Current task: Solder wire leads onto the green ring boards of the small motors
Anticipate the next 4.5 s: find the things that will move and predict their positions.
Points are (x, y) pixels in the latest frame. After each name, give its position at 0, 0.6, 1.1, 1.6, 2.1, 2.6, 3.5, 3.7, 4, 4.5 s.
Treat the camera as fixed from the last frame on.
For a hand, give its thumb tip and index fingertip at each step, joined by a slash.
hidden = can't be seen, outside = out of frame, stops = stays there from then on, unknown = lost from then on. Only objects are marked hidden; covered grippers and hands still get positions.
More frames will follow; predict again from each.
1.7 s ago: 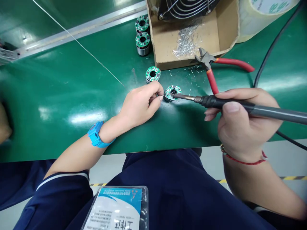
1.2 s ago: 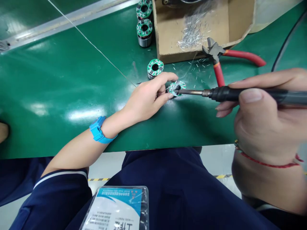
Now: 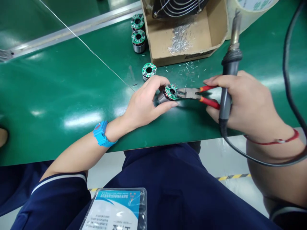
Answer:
soldering iron: (229, 80) (251, 43) (257, 53) (251, 51) (249, 52) (285, 65) (277, 112) (273, 94) (256, 85) (221, 93)
red-handled cutters: (199, 95) (213, 55) stops
solder wire: (101, 60) outside outside outside (1, 52) (18, 16) (82, 73) (93, 61) (100, 61) (85, 33)
small motor with green ring board: (170, 93) (141, 54) outside (79, 11) stops
small motor with green ring board: hidden outside outside outside (94, 68) (192, 105) hidden (244, 135) (230, 106) (194, 86)
left hand: (174, 101)/(170, 89) (148, 63)/(139, 46) outside (71, 14)/(56, 5) (104, 82)/(95, 74) (167, 106)/(157, 89) (216, 155)/(204, 118) (218, 144)/(206, 113) (214, 124)/(204, 100) (177, 96)/(181, 86)
right hand: (203, 105)/(203, 86) (206, 78)/(221, 56) (235, 52)/(237, 29) (236, 51)/(245, 26) (245, 42)/(245, 30) (268, 49)/(257, 25) (213, 121)/(208, 84) (214, 110)/(213, 75) (213, 94)/(212, 71) (188, 99)/(191, 73)

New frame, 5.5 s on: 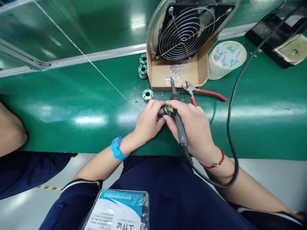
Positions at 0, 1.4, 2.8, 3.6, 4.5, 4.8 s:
soldering iron: (178, 116) (200, 114) (212, 131) (236, 97) (215, 113) (224, 106)
red-handled cutters: (194, 92) (194, 92) (194, 92) (194, 92) (186, 122) (195, 103)
solder wire: (108, 80) (115, 87) (124, 83) (118, 86) (122, 86) (117, 85)
small motor with green ring board: (166, 111) (171, 120) (170, 114) (168, 114) (165, 118) (163, 115)
left hand: (163, 116)/(167, 108) (170, 129)/(173, 115) (159, 117)/(161, 121) (165, 122)/(172, 106) (169, 122)/(168, 112) (169, 120)/(168, 108)
right hand: (167, 115)/(166, 104) (173, 120)/(179, 97) (200, 127)/(198, 120) (220, 99)/(222, 80) (198, 125)/(198, 116) (199, 113)/(209, 98)

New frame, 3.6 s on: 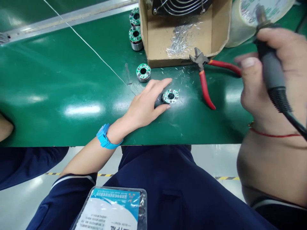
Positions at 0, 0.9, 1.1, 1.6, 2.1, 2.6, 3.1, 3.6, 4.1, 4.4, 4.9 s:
soldering iron: (271, 64) (232, 92) (246, 80) (237, 77) (239, 72) (240, 74) (252, 95) (224, 98) (216, 104) (228, 93) (217, 106)
red-handled cutters: (205, 65) (194, 105) (208, 78) (203, 60) stops
solder wire: (102, 60) (105, 57) (97, 54) outside outside outside (58, 50) (82, 59) (87, 60) (86, 55) outside
small motor with green ring board: (170, 96) (168, 99) (167, 91) outside outside outside stops
small motor with green ring board: (135, 17) (135, 17) (135, 17) (135, 17) (135, 17) (109, 39) (139, 97) (174, 114) (180, 117) (178, 106) (177, 88)
left hand: (165, 107)/(174, 86) (171, 107)/(170, 94) (172, 103)/(170, 88) (114, 14)/outside (102, 0)/outside (120, 51)/(119, 38) (146, 108)/(144, 93) (182, 131)/(180, 107) (183, 134)/(180, 109) (178, 123)/(177, 102) (171, 95)/(179, 88)
right hand: (243, 71)/(252, 39) (206, 109)/(207, 98) (208, 94)/(225, 72) (217, 75)/(223, 58) (223, 70)/(233, 49) (221, 70)/(235, 47) (214, 91)/(230, 56) (175, 101)/(174, 66) (178, 105)/(179, 81) (183, 98)/(199, 62) (178, 101)/(193, 71)

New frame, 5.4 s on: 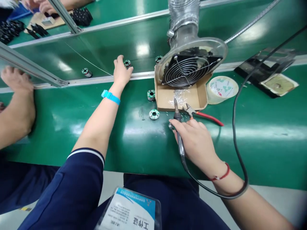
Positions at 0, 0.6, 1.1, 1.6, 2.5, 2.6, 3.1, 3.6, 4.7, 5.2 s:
soldering iron: (179, 131) (186, 132) (198, 133) (184, 130) (212, 138) (209, 137) (208, 140) (187, 133) (213, 145) (209, 145)
solder wire: (94, 65) (104, 67) (107, 54) (109, 55) (125, 107) (126, 106) (128, 110) (126, 100) (138, 103) (131, 107)
small motor with green ring board: (172, 126) (176, 125) (178, 125) (178, 127) (182, 146) (183, 147) (185, 148) (177, 135) (173, 134) (172, 134)
small motor with green ring board: (127, 64) (137, 93) stops
small motor with green ring board: (159, 60) (159, 60) (143, 62) (147, 89) (144, 87) stops
left hand: (130, 70)/(126, 58) (135, 95)/(137, 80) (146, 67)/(144, 63) (143, 87)/(143, 82) (178, 153)/(185, 137) (179, 154)/(185, 138) (180, 156)/(182, 140) (166, 137)/(173, 128) (161, 132)/(170, 129) (168, 135)/(176, 128)
right hand: (177, 129)/(171, 121) (180, 130)/(177, 122) (186, 128)/(186, 114) (175, 130)/(172, 118) (182, 136)/(185, 117) (182, 137)/(184, 118) (182, 138)/(184, 124) (169, 137)/(175, 120) (207, 141)/(201, 135) (205, 142)/(201, 135)

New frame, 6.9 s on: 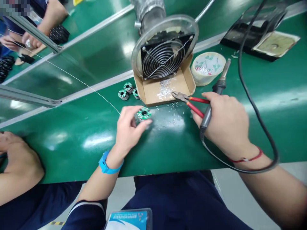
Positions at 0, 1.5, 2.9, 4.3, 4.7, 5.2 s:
soldering iron: (214, 99) (211, 133) (198, 124) (200, 125) (214, 137) (213, 138)
solder wire: (94, 90) (99, 99) (107, 110) (106, 109) (109, 109) (114, 108)
small motor with green ring board: (144, 114) (87, 81) hidden hidden hidden hidden
small motor with green ring board: (123, 95) (147, 127) (168, 133) (167, 123) stops
left hand: (149, 118)/(142, 108) (154, 134)/(149, 120) (177, 144)/(170, 130) (158, 130)/(161, 131) (154, 127)/(157, 129) (159, 126)/(165, 119)
right hand: (189, 114)/(197, 100) (184, 131)/(181, 111) (173, 130)/(175, 108) (182, 124)/(182, 107) (198, 134)/(196, 126) (196, 134)/(194, 126)

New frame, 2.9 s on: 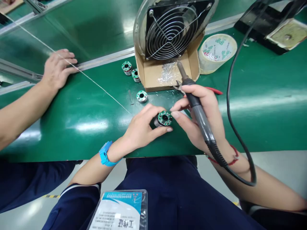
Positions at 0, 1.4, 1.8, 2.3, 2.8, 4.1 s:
soldering iron: (197, 109) (197, 111) (209, 124) (208, 124) (208, 120) (203, 109)
red-handled cutters: (185, 89) (185, 89) (185, 89) (185, 89) (185, 89) (184, 116)
solder wire: (101, 88) (100, 87) (104, 89) (109, 88) (110, 86) (109, 91)
small motor with green ring board: (164, 119) (164, 109) (164, 109) (164, 110) (165, 109) (163, 113)
left hand: (172, 129)/(167, 115) (154, 115)/(157, 117) (150, 113)/(153, 115) (155, 112)/(162, 105) (160, 114)/(166, 104) (165, 120)/(163, 109)
right hand: (170, 115)/(176, 91) (179, 110)/(183, 91) (194, 121)/(193, 112) (191, 121)/(191, 113) (195, 117)/(194, 111) (192, 121)/(187, 111)

